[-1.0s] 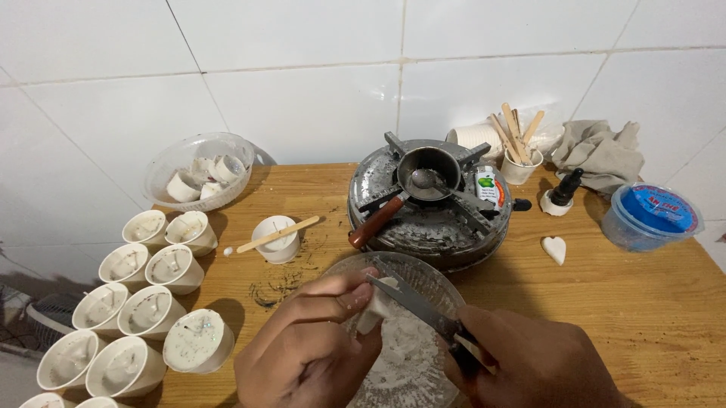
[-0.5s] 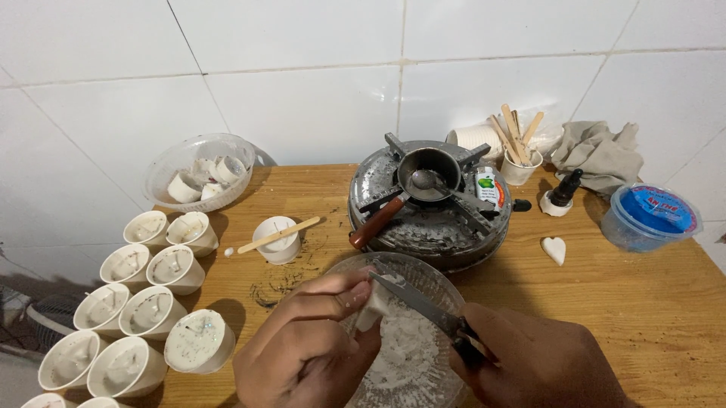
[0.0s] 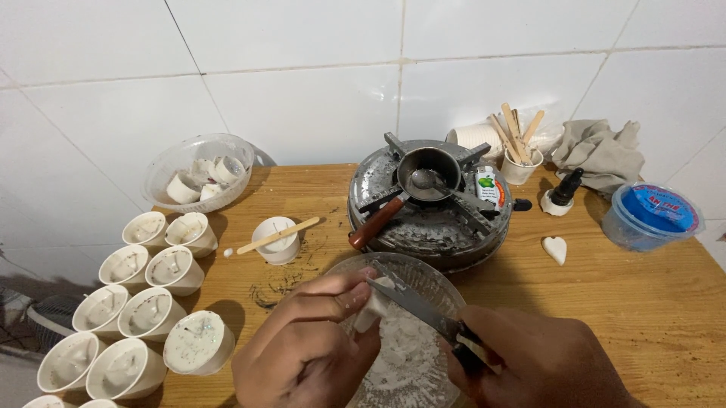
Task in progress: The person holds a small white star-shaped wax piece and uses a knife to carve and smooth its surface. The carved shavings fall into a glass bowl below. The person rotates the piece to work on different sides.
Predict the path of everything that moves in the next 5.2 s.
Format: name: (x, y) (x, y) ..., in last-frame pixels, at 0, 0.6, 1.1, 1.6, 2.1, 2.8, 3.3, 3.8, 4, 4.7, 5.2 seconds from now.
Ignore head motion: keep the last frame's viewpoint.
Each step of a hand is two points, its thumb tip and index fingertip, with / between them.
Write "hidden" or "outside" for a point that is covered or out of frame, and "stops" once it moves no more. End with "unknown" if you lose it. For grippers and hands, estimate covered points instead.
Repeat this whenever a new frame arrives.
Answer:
white star-shaped wax piece: (370, 308) (367, 306) (365, 305) (364, 302) (348, 262) (360, 275) stops
knife with dark handle: (440, 323) (443, 324) (443, 325) (444, 322) (459, 315) (458, 324) (453, 339) stops
left hand: (384, 301)/(356, 344) (381, 303)/(350, 348) (372, 299)/(348, 347) (377, 301)/(350, 345) (347, 278)/(313, 281) (364, 294)/(323, 294) (358, 285)/(332, 278) (358, 284)/(328, 283) (363, 284)/(329, 290) (365, 285)/(331, 293) (364, 285)/(326, 298)
right hand: (462, 342)/(468, 351) (464, 349)/(483, 359) (467, 351)/(482, 360) (470, 351)/(469, 343) (456, 349)/(464, 347) (449, 367)/(464, 363) (450, 387)/(462, 384) (446, 382)/(473, 389) (452, 387)/(466, 386) (453, 384)/(468, 386) (449, 380)/(464, 393)

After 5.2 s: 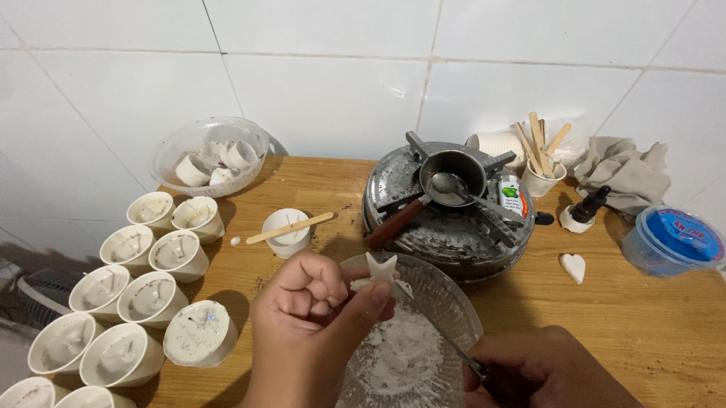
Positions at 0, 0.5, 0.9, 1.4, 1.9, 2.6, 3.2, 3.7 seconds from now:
white star-shaped wax piece: (381, 275) (382, 279) (385, 282) (387, 284) (387, 285) (387, 288) (362, 272) (370, 280)
knife with dark handle: (458, 350) (457, 352) (461, 352) (461, 353) (460, 354) (459, 357) (472, 337) (474, 328)
left hand: (383, 289)/(343, 299) (382, 292)/(340, 305) (381, 297)/(343, 305) (382, 297)/(344, 303) (384, 299)/(346, 307) (384, 301)/(346, 310) (367, 282)/(331, 233) (389, 297)/(364, 260)
right hand: (457, 392)/(472, 407) outside/(482, 403) (470, 387)/(486, 395) (467, 387)/(485, 393) (463, 394)/(470, 399) (461, 392)/(476, 403) (468, 372)/(482, 364) (470, 361)/(486, 351)

